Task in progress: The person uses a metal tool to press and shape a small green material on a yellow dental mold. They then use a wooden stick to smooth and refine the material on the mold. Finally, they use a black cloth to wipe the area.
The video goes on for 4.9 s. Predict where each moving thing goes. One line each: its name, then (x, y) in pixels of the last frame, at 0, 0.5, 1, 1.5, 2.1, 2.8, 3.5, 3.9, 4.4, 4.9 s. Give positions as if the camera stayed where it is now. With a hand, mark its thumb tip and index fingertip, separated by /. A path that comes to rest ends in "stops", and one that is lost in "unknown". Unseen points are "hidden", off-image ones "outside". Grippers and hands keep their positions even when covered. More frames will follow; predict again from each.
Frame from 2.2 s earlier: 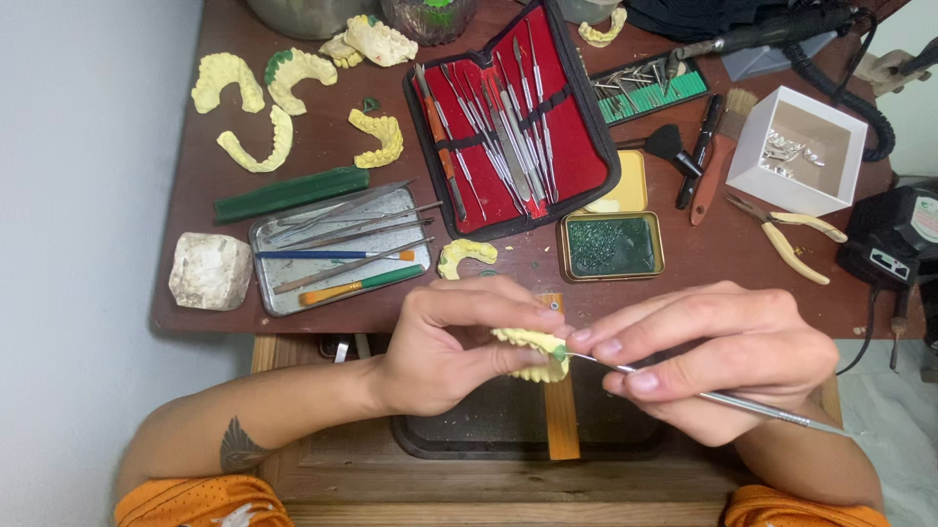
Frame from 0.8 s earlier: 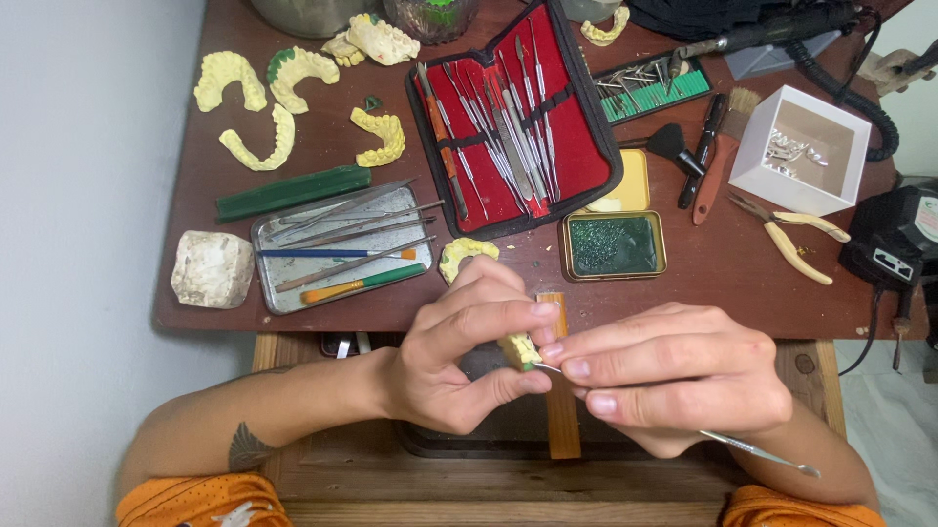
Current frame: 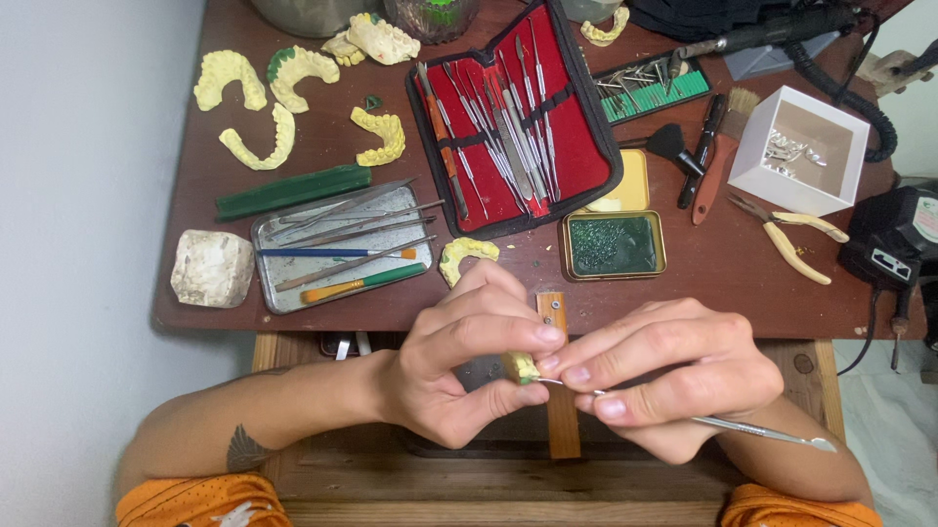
yellow dental mold: (520, 366) (524, 369) (514, 352) (545, 335) (529, 348) (532, 354) (535, 347) (545, 359) stops
small green wax piece: (526, 381) (525, 378) (515, 361) (555, 341) (556, 335) hidden hidden hidden hidden (572, 355)
metal carving tool: (692, 417) (685, 428) (672, 431) (717, 419) (665, 387) (659, 386) (671, 381) (662, 393) stops
left hand: (545, 393)/(546, 338) (552, 395)/(527, 357) (542, 376)/(519, 339) (557, 357)/(544, 311) (541, 352)/(532, 336) (540, 346)/(537, 338) (549, 344)/(542, 333) (551, 357)/(555, 351) (555, 362)/(554, 353) (557, 362)/(554, 351)
right hand: (587, 403)/(595, 412) (592, 405)/(597, 413) (573, 391)/(578, 402) (638, 384)/(617, 327) (552, 354)/(647, 382) (556, 345)/(646, 377) (555, 346)/(659, 369) (560, 349)/(645, 370) (559, 355)/(637, 370) (556, 356)/(648, 372)

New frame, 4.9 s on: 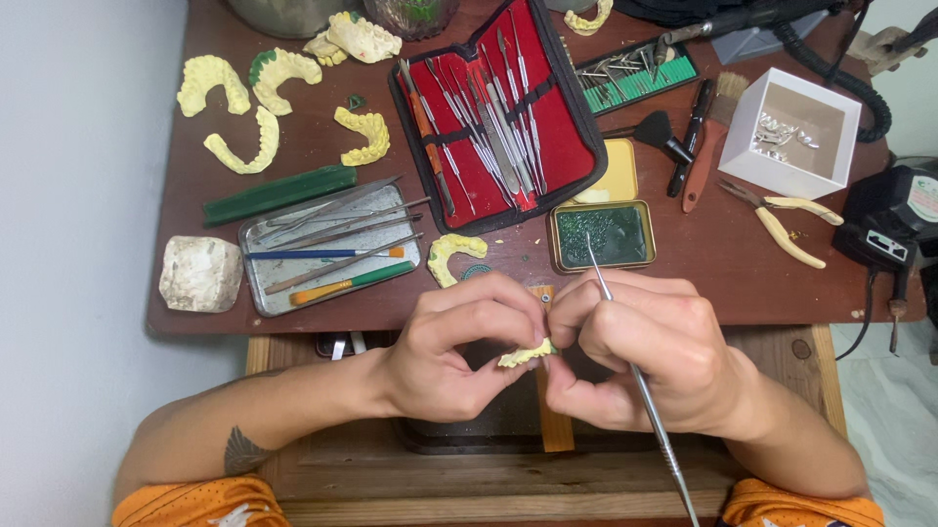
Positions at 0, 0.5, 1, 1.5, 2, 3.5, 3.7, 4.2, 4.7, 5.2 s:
yellow dental mold: (526, 354) (526, 353) (526, 353) (525, 353) (525, 352) (537, 379) (538, 380) (547, 378) (541, 366) (514, 301)
small green wax piece: (553, 348) (553, 348) (553, 349) (551, 349) hidden (530, 330) (529, 330) (540, 333) (559, 338) (580, 345)
metal carving tool: (640, 381) (641, 380) (642, 381) (642, 381) (674, 370) (696, 418) (694, 423) (694, 362) (670, 362) (725, 358)
left hand: (540, 356)/(536, 345) (542, 355)/(536, 344) (542, 359)/(535, 344) (543, 360)/(532, 342) (542, 355)/(527, 331) (522, 377)/(510, 327) (520, 380)/(507, 334) (534, 382)/(519, 337) (533, 349)/(534, 322) (518, 278)/(544, 255)
right hand: (536, 350)/(626, 363) (537, 351)/(626, 364) (535, 351)/(625, 365) (535, 351)/(625, 365) (545, 346)/(653, 353) (574, 379)/(591, 378) (572, 378)/(595, 379) (618, 367)/(595, 324) (554, 338)/(632, 355) (589, 366)/(693, 358)

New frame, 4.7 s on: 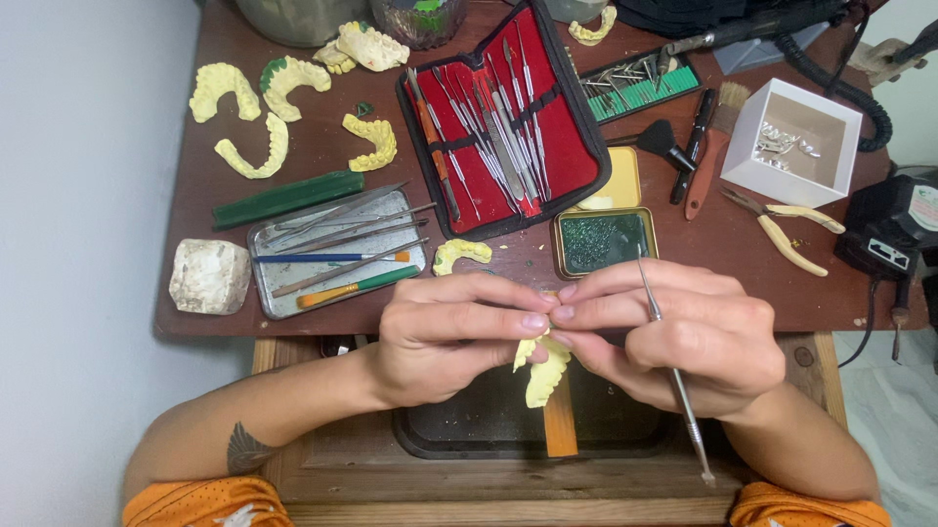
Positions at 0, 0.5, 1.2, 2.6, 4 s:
yellow dental mold: (545, 369) (518, 306) (519, 286) (517, 264) (517, 264)
small green wax piece: (564, 342) (584, 348) (591, 298) hidden hidden
metal carving tool: (673, 366) (730, 371) (759, 341) (494, 156) (466, 144)
flat tapered needle file: (355, 234) (355, 234) (355, 234) (355, 234) (343, 249)
left hand: (538, 352)/(539, 325) (522, 283)/(548, 260) (526, 262)/(524, 261) (545, 429)/(563, 414) (550, 395)/(558, 403)
right hand: (559, 341)/(636, 359) (593, 369)/(696, 362) (597, 315)/(717, 327) (487, 106)/(490, 101) (375, 229)/(379, 219)

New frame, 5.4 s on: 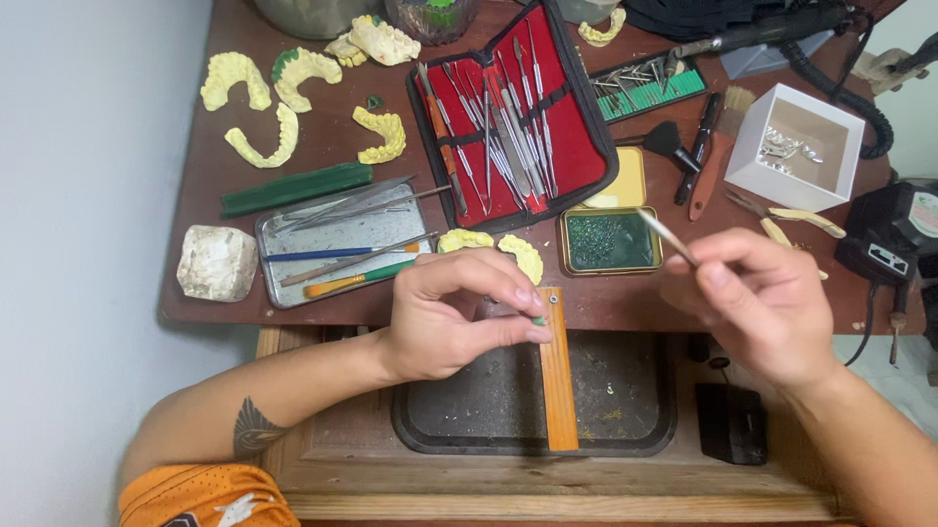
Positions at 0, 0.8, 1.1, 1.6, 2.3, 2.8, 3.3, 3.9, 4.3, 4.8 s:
small green wax piece: (539, 321) (535, 329) (536, 332) (539, 338) (543, 346) (539, 345) (541, 347) (544, 351) (546, 353) (547, 358)
flat tapered needle file: (680, 247) (588, 325) (577, 326) (591, 336) (627, 324) (591, 337) (595, 336) (588, 343) (628, 340) (603, 344)
left hand: (546, 338)/(523, 307) (544, 348)/(506, 327) (546, 356)/(510, 340) (552, 365)/(514, 352) (548, 366)/(498, 346) (541, 360)/(499, 349) (547, 364)/(502, 347) (554, 379)/(515, 358) (553, 375)/(507, 353) (547, 371)/(512, 356)
right hand: (704, 274)/(678, 271) (627, 334)/(629, 315) (620, 336)/(617, 316) (630, 335)/(630, 323) (665, 316)/(668, 304) (638, 337)/(635, 324) (638, 329)/(637, 320) (633, 337)/(630, 328) (675, 328)/(674, 321) (645, 337)/(646, 327)

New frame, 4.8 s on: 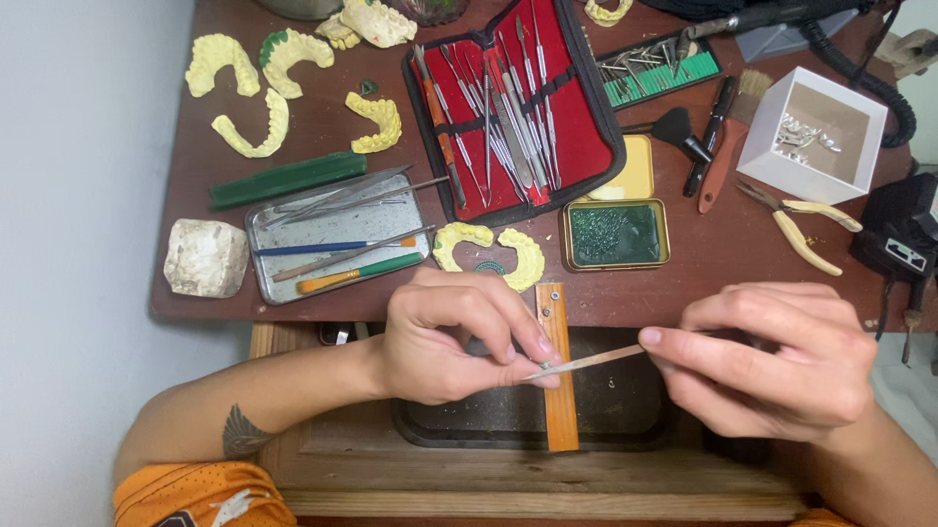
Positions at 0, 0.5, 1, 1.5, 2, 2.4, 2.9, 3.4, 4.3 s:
small green wax piece: (545, 366) hidden hidden hidden (541, 343) hidden hidden hidden hidden
flat tapered needle file: (605, 357) (592, 357) (588, 358) (633, 323) (611, 345) (591, 343) (592, 343) (595, 347) (574, 337)
left hand: (545, 380)/(508, 364) (549, 377)/(507, 363) (551, 381)/(508, 357) (542, 351)/(537, 343) (545, 353)/(510, 328) (548, 365)/(508, 306) (548, 361)/(508, 285) (544, 355)/(505, 281) (544, 345)/(505, 273)
right hand: (650, 343)/(651, 332) (644, 344)/(648, 340) (635, 351)/(639, 342) (692, 311)/(690, 306) (668, 331)/(668, 332) (645, 342)/(643, 332) (653, 352)/(650, 331) (655, 354)/(653, 341) (632, 356)/(626, 332)

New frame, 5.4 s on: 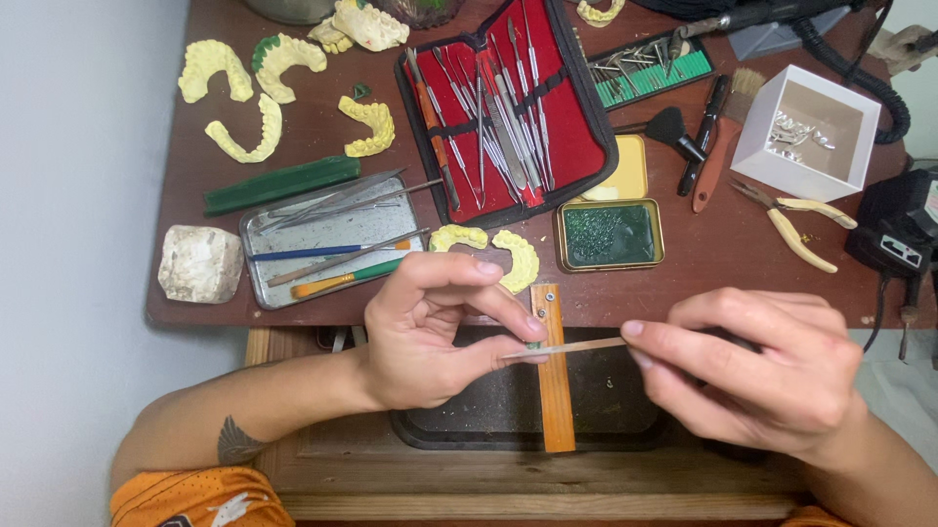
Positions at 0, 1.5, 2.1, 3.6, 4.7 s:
flat tapered needle file: (583, 346) (581, 349) (606, 344) (584, 346) (571, 349)
right hand: (637, 346)/(636, 331) (637, 360)/(634, 339) (667, 343)/(665, 329) (638, 354)/(637, 334) (631, 354)/(628, 337)

